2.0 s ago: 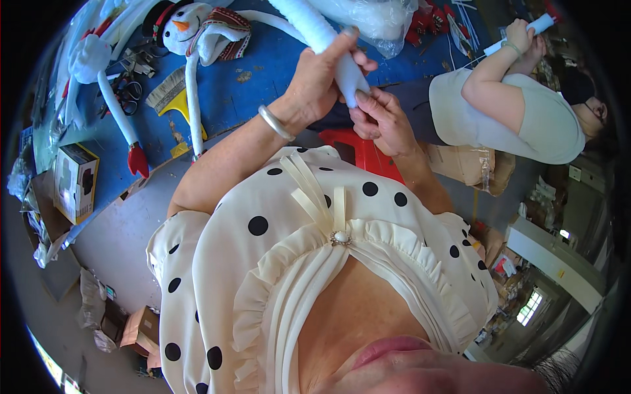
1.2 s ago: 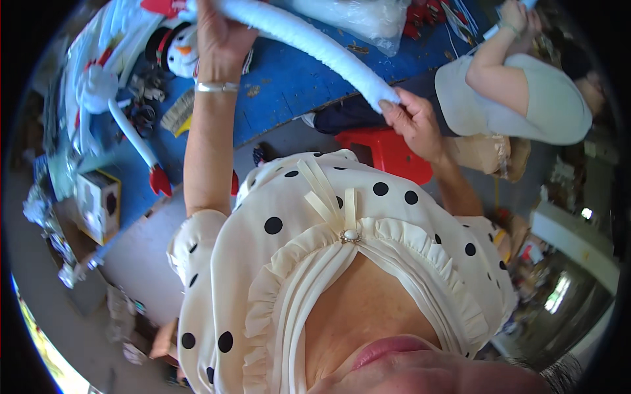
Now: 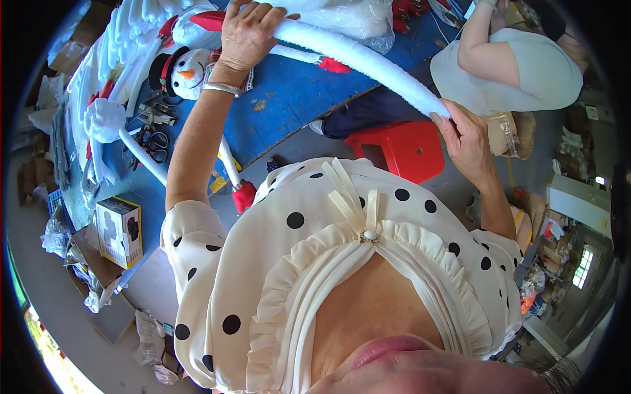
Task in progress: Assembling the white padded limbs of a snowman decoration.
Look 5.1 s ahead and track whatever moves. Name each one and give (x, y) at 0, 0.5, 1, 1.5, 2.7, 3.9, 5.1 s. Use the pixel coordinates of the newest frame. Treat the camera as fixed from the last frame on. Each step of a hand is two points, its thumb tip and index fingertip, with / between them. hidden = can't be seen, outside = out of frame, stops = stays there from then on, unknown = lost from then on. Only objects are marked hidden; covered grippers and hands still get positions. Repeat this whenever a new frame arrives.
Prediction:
white padded limb with red mitten: (340, 48) (319, 67) (312, 82) (313, 80) (304, 76) (316, 68) (344, 64)
left hand: (283, 26)/(281, 7) (361, 78)/(367, 67) (275, 71)/(273, 50) (295, 88)/(303, 83) (356, 97)/(371, 100) (257, 12)/(269, 21) outside/(307, 8)
right hand: (437, 114)/(438, 105) (412, 114)/(411, 107) (405, 118)/(403, 110) (404, 121)/(404, 106) (376, 125)/(383, 111) (395, 139)/(402, 127) (410, 145)/(394, 158)

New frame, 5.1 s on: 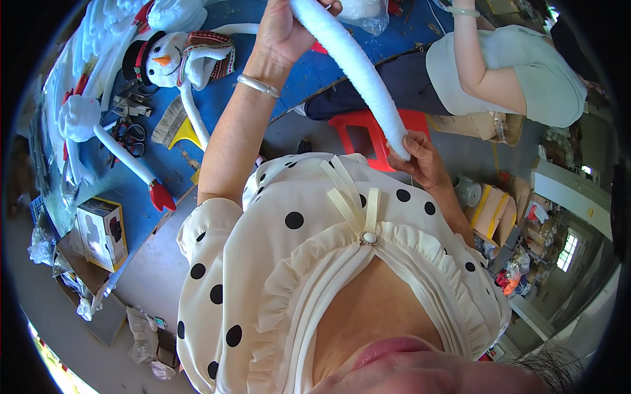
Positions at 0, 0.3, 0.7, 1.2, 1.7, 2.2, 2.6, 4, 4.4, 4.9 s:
white padded limb with red mitten: (341, 47) (357, 44) (357, 50) (352, 51) (355, 53) (356, 53) (357, 51) (342, 52) (338, 50) (332, 45)
left hand: outside (340, 48)/(374, 34) (342, 18)/(365, 18) (294, 3)/outside (339, 30)/(368, 28) outside (363, 87)/(391, 64) outside outside outside
right hand: (407, 136)/(390, 148) (412, 124)/(394, 136) (409, 130)/(394, 145) (412, 135)/(396, 154) (409, 136)/(394, 154) (412, 140)/(400, 159) (413, 137)/(401, 155) (404, 134)/(391, 155) (401, 131)/(389, 154) (401, 124)/(390, 147)

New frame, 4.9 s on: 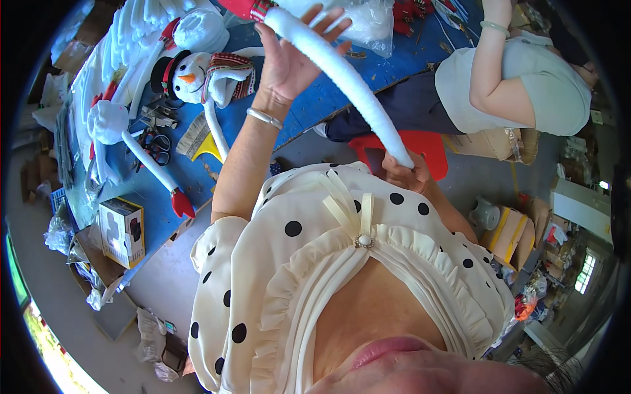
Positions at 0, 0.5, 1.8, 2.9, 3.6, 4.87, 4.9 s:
white padded limb with red mitten: (337, 69) (338, 51) (299, 61) (287, 62) (289, 86) (307, 88) (308, 88)
left hand: (267, 11)/(323, 13) (365, 88)/(372, 82) (286, 22)/(294, 26) (320, 61)/(324, 72) (229, 39)/(239, 47) (257, 62)/(276, 54) (265, 65)/(282, 57)
right hand: (404, 142)/(394, 165) (380, 114)/(376, 122) (352, 120)/(351, 116) (347, 118)/(347, 114) (368, 140)/(369, 133) (377, 142)/(378, 132) (377, 143)/(378, 132)

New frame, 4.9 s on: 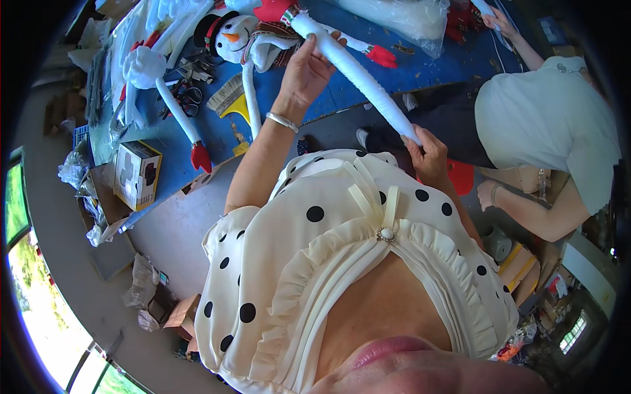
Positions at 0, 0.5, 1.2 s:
white padded limb with red mitten: (348, 67) (307, 99) (201, 141)
left hand: (309, 36)/(328, 33) (278, 87)/(293, 79) (194, 124)/(196, 114)
right hand: (407, 137)/(410, 127) (373, 163)/(377, 135) (230, 169)/(234, 157)

